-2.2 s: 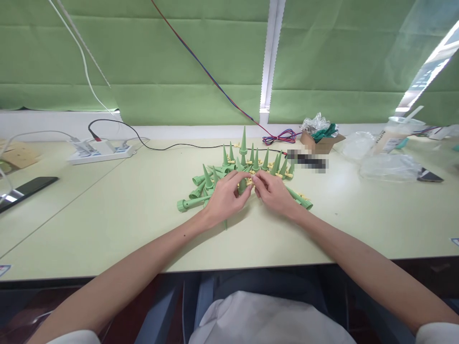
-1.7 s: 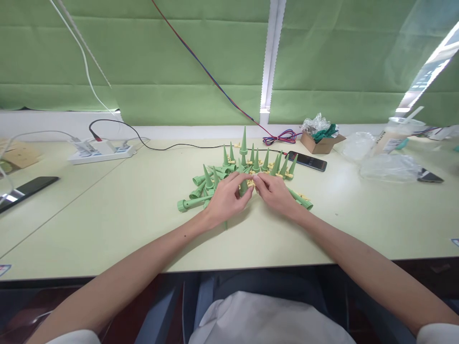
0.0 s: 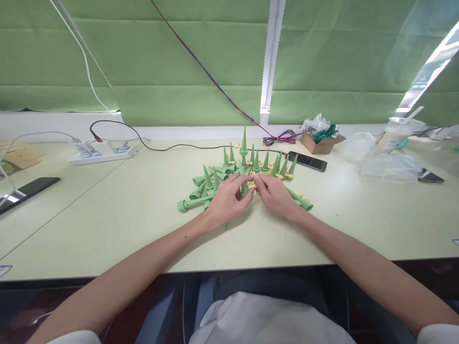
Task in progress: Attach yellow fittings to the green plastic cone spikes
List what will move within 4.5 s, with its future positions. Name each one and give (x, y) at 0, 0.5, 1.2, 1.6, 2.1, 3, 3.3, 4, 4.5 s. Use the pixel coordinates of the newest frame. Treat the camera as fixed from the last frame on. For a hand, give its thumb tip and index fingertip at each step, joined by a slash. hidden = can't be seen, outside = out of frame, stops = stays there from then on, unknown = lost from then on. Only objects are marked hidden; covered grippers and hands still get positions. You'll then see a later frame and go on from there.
left hand: (252, 189)/(255, 182) (253, 186)/(254, 183) (252, 190)/(253, 180) (253, 188)/(253, 183) (251, 190)/(254, 184) (250, 191)/(251, 180) (250, 188)/(251, 190) (249, 190)/(254, 191) (248, 191)/(254, 193)

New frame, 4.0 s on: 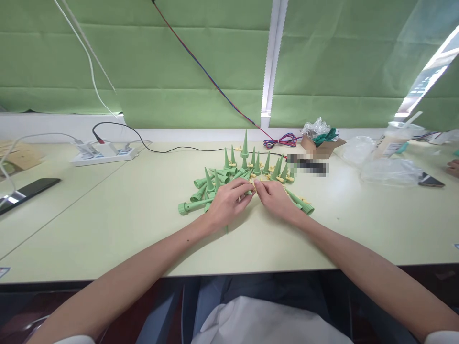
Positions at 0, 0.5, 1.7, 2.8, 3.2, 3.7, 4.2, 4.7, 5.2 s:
green plastic cone spike: (245, 194) (246, 194) (246, 186) (248, 184) (253, 186) (245, 187) (259, 145) (258, 151) (258, 155)
left hand: (250, 192)/(255, 193) (250, 194)/(255, 195) (252, 193)/(251, 190) (247, 198)/(253, 177) (252, 194)/(252, 187) (256, 208)/(251, 219) (258, 212)/(259, 221) (259, 213)/(259, 223) (260, 216)/(258, 226)
right hand: (254, 180)/(266, 195) (254, 181)/(266, 196) (261, 172)/(269, 188) (248, 190)/(250, 192) (258, 178)/(261, 185) (245, 176)/(246, 183) (261, 129)/(263, 140) (258, 134)/(263, 144) (256, 142)/(262, 149)

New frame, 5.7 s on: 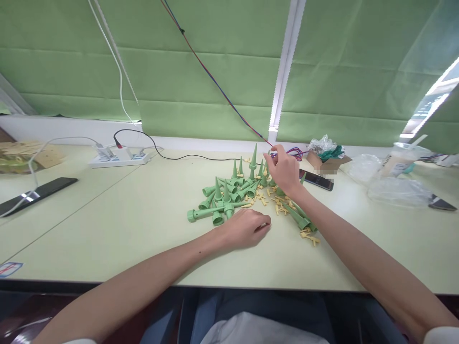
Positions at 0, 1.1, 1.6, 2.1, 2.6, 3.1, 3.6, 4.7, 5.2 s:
green plastic cone spike: hidden (256, 192) (261, 196) (259, 193) (266, 199) (260, 199) stops
left hand: (266, 225)/(261, 236) (271, 218)/(260, 229) (258, 192)/(253, 195) (257, 195)/(251, 184) (261, 208)/(257, 210) (259, 206)/(260, 198) (259, 205)/(260, 196) (258, 204)/(258, 198) (258, 201)/(259, 195)
right hand: (265, 156)/(268, 154) (262, 195)/(261, 195) (262, 203)/(263, 205) (255, 209)/(257, 207) (270, 193)/(266, 192) (275, 192)/(269, 181) (273, 191)/(270, 183) (272, 196)/(266, 190) (273, 196)/(266, 192)

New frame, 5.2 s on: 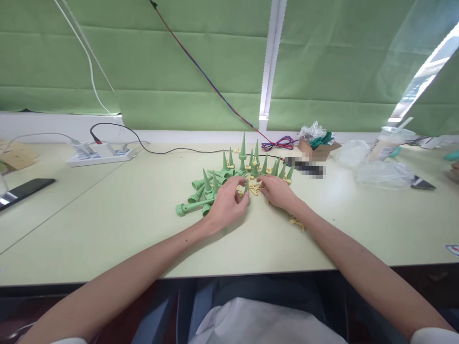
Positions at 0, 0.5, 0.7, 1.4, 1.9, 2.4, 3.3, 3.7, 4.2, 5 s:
green plastic cone spike: (246, 189) (246, 202) stops
left hand: (248, 193)/(248, 186) (247, 189)/(247, 189) (245, 188)/(245, 188) (248, 186)/(244, 187) (247, 190)/(246, 191) (253, 196)/(249, 203) (248, 185)/(244, 193) (248, 183)/(244, 190) (245, 181)/(243, 188) (248, 180)/(242, 194)
right hand: (264, 186)/(257, 183) (264, 184)/(257, 181) (263, 182)/(257, 179) (261, 181)/(255, 179) (260, 181)/(254, 180) (259, 183)/(253, 180) (255, 185)/(248, 183) (251, 185)/(246, 182) (247, 188)/(245, 183) (248, 184)/(245, 187)

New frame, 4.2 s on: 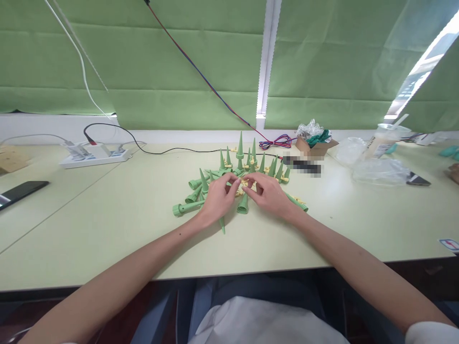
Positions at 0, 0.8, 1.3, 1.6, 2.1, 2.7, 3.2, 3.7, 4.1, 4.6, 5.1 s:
green plastic cone spike: (243, 203) (243, 203) (243, 203) (243, 203) (244, 206) (245, 200) (242, 198) (240, 190) stops
left hand: (242, 181)/(241, 187) (245, 179)/(240, 193) (243, 178)/(238, 192) (242, 178)/(238, 192) (251, 198)/(245, 205) (250, 205)/(254, 210) (247, 194)/(249, 191) (242, 184)/(241, 179) (243, 185)/(242, 178) (243, 185)/(242, 180) (244, 185)/(242, 169)
right hand: (244, 187)/(242, 182) (245, 183)/(243, 187) (249, 179)/(252, 189) (249, 179)/(253, 189) (251, 177)/(253, 186) (251, 178)/(253, 186) (251, 177)/(253, 185) (251, 179)/(254, 189) (248, 182)/(254, 193) stops

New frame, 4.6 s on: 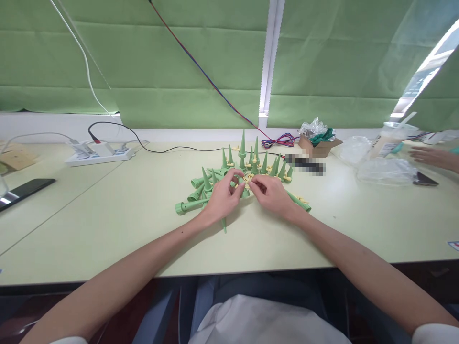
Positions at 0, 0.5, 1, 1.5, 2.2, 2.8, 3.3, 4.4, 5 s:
left hand: (246, 184)/(244, 178) (246, 183)/(244, 167) (245, 180)/(241, 183) (248, 182)/(243, 183) (245, 182)/(251, 179) (246, 176)/(243, 182) (245, 176)/(241, 180) (250, 184)/(246, 176) (249, 188)/(248, 175)

